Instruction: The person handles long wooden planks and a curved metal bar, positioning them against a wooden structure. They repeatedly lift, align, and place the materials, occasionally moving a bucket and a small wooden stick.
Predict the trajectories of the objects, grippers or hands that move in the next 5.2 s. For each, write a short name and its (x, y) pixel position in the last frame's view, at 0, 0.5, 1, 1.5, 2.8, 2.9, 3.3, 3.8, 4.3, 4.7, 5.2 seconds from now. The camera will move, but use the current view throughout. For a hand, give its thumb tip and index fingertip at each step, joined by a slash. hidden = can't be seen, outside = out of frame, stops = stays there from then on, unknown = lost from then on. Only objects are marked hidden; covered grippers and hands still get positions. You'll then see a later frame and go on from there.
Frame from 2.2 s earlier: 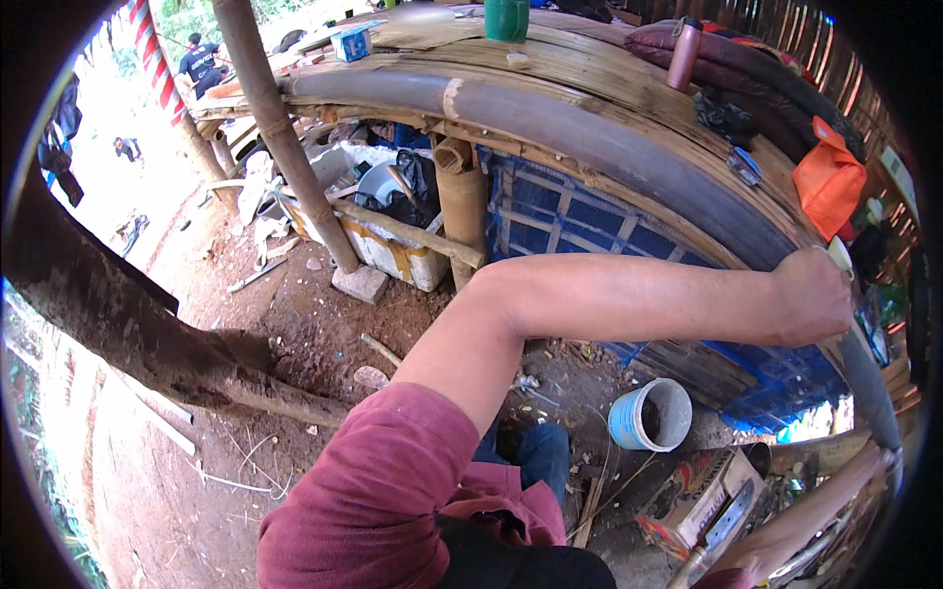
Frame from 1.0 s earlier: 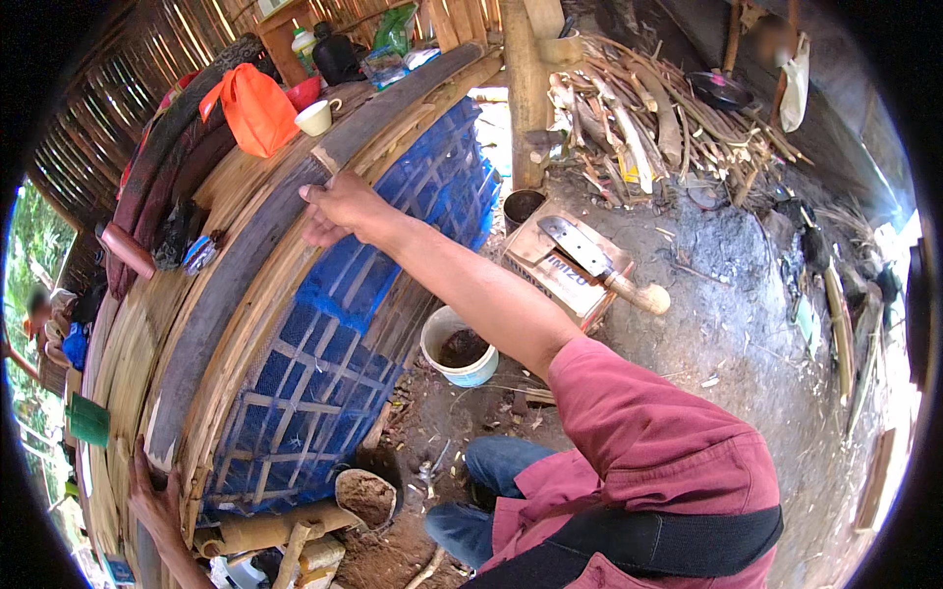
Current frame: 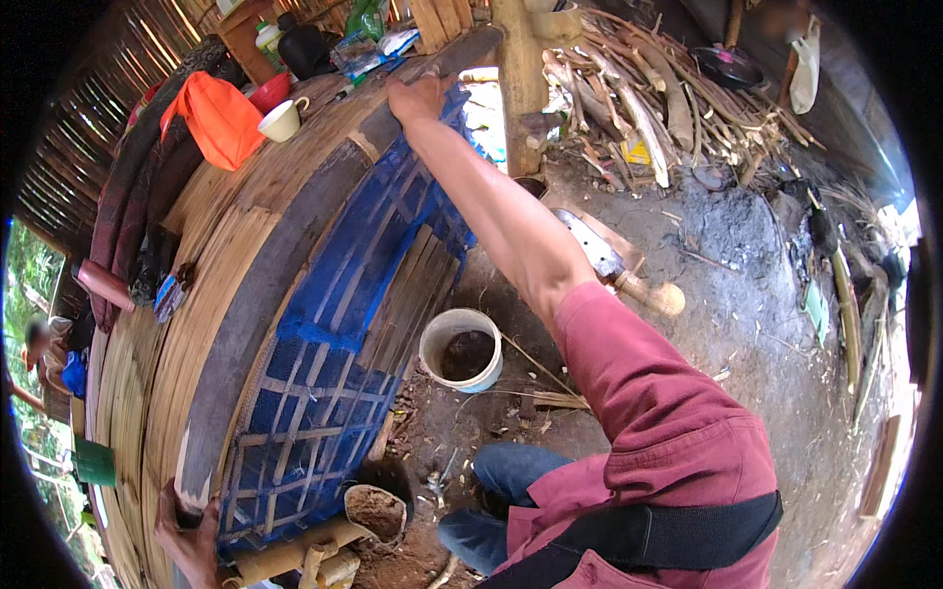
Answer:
long dark split bamboo strip: (233, 353) (253, 313) (243, 329) (248, 316) (192, 541) (192, 565) (222, 561) outside outside outside (136, 586)
left hand: (204, 502)/(168, 475) (208, 501)/(171, 482) (210, 500)/(169, 481) (209, 491)/(165, 472) (239, 464)/(188, 449) (209, 479)/(164, 476) outside outside outside outside unknown
right hand: (383, 75)/(432, 64) (380, 90)/(431, 72) (410, 61)/(434, 66) (417, 54)/(442, 60) (242, 392)/(195, 377) (248, 385)/(205, 366) (283, 376)/(234, 345) (294, 362)/(247, 349) (294, 381)/(248, 369) (229, 412)/(194, 361) (163, 333)/(139, 280)

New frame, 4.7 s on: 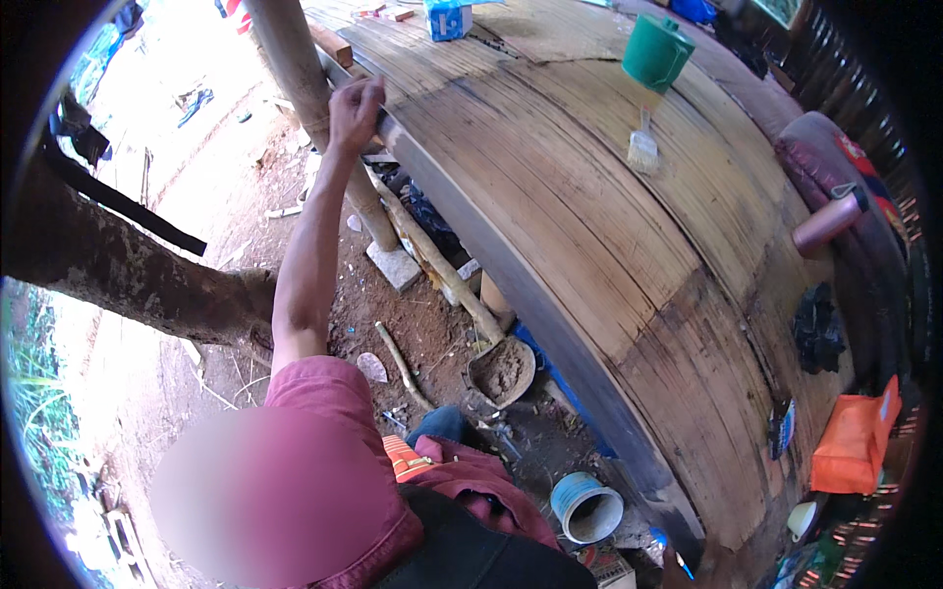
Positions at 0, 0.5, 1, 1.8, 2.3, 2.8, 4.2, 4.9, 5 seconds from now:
long dark split bamboo strip: (523, 292) (560, 166) (453, 57) (441, 108) (420, 116) (451, 133) (459, 169) (459, 154) (460, 154)
left hand: (379, 80)/(378, 98) (391, 7)/(386, 33) (340, 20)/(311, 7) (334, 59)/(292, 63) (389, 90)/(357, 99) (416, 89)/(371, 109) (381, 84)/(353, 94) (390, 86)/(352, 96) (391, 88)/(356, 99)
right hand: (670, 532)/(713, 526) (747, 515)/(783, 522) (735, 411)/(787, 398) (455, 134)/(480, 94) (420, 130)/(434, 103) (437, 146)/(449, 110) (523, 254)/(520, 188) (546, 245)/(535, 177) (546, 247)/(537, 180)

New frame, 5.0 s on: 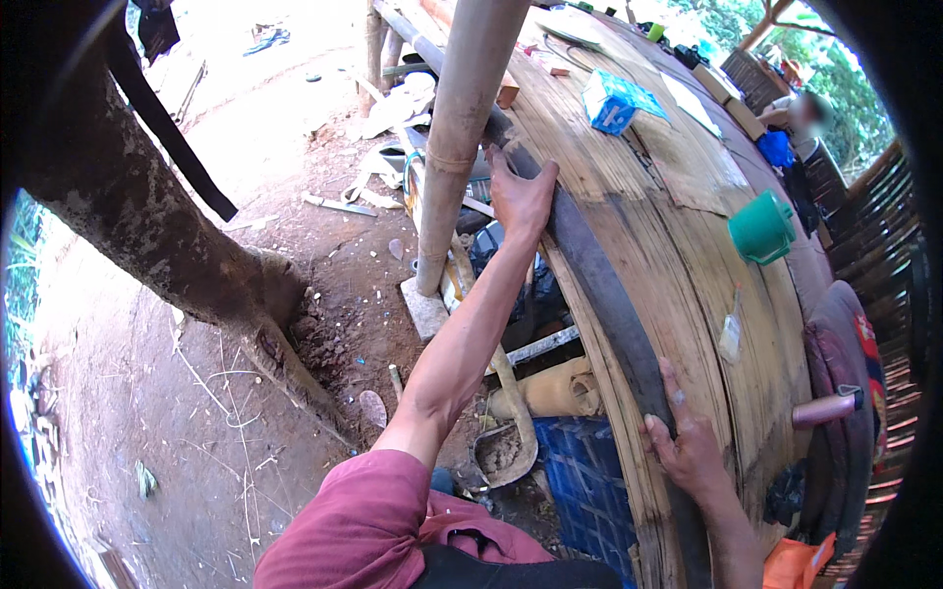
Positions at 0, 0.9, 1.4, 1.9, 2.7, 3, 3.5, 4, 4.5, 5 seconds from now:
long dark split bamboo strip: (607, 294) (604, 291) (601, 309) (587, 305) (581, 348) (585, 353) (581, 346) (581, 355) (568, 348) (546, 342)
left hand: (547, 165)/(494, 148) (550, 158)/(494, 139) (544, 162)/(494, 139) (542, 167)/(490, 141) (538, 159)/(498, 132) (569, 212)/(521, 183) (542, 180)/(519, 177) (495, 183)/(497, 180) (528, 154)/(506, 166) (519, 151)/(508, 161)
right hand: (654, 422)/(670, 361) (650, 428)/(669, 363) (639, 445)/(658, 378) (622, 452)/(644, 386) (601, 427)/(624, 367) (599, 423)/(625, 362) (589, 439)/(621, 371) (586, 439)/(622, 370) (580, 441)/(614, 375) (572, 447)/(597, 384)

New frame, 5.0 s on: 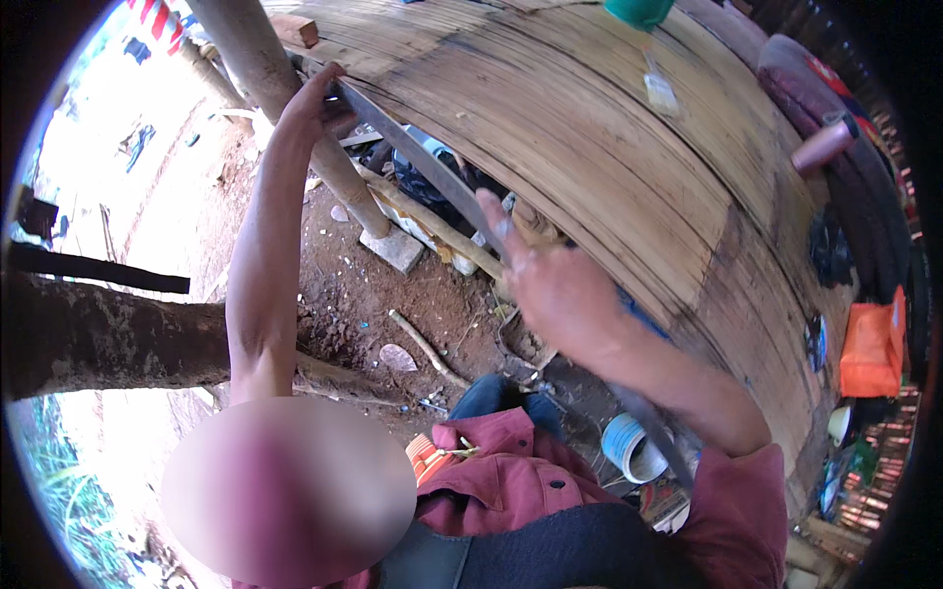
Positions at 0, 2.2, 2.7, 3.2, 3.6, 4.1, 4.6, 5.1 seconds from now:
long dark split bamboo strip: (457, 194) (510, 449) (479, 220) (419, 210) (411, 220) (381, 213) (375, 170) (400, 80)
right hand: (528, 275)/(504, 195) (517, 224)/(561, 205) (508, 224)/(571, 205) (520, 234)/(577, 224) (495, 254)/(562, 236) (522, 252)/(579, 220) (569, 246)/(617, 218) (562, 146)/(604, 137)

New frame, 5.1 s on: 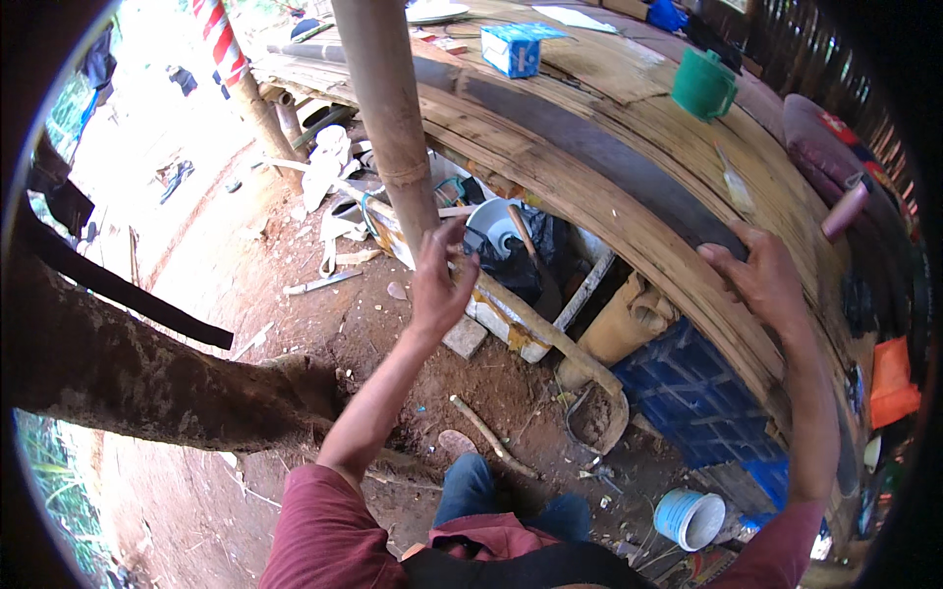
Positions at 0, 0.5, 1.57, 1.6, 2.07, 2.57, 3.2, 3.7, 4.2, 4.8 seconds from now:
long dark split bamboo strip: (648, 184) (695, 136) (743, 213) stops
reddish wooden beam: (436, 54) (436, 54) (460, 51) (451, 53) (802, 406) (704, 501) (533, 525) (462, 553) (483, 500) outside
left hand: (475, 258)/(461, 219) (484, 168)/(473, 140) (539, 174)/(533, 155) (535, 174)/(529, 156) (502, 162)/(548, 164) (674, 462)/(674, 440) (508, 492)/(509, 478) (457, 556)/(451, 511) (476, 499)/(474, 444) outside
right hand: (703, 251)/(721, 240) (733, 167)/(741, 179) (488, 56)/(497, 66) (498, 48)/(501, 66) (843, 400)/(798, 396) (763, 580)/(774, 569) (664, 533)/(693, 506) (777, 416)/(809, 390) (786, 412)/(810, 389) (791, 530)/(789, 480)

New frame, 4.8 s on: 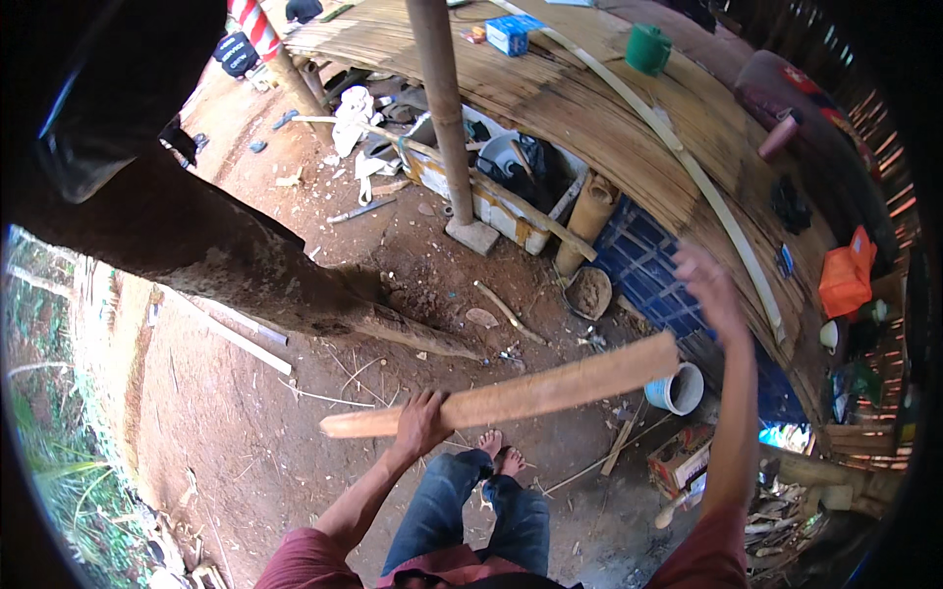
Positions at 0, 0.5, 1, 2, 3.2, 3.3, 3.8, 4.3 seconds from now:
reddish wooden beam: (501, 401) (381, 475) (219, 434) (152, 306) (307, 89) (313, 79) (327, 72) (339, 71)
left hand: (449, 427)/(447, 395) (369, 483)/(375, 454) (188, 419)/(209, 410) (110, 319)/(122, 316) (278, 73)/(292, 77) (290, 63)/(303, 68) (304, 57)/(316, 63) (307, 56)/(318, 63)
right hand: (683, 269)/(680, 252) (417, 496)/(430, 471) (251, 452)/(273, 448) (156, 309)/(163, 290) (332, 90)/(356, 109) (337, 80)/(352, 92) (348, 73)/(365, 87) (360, 70)/(373, 80)

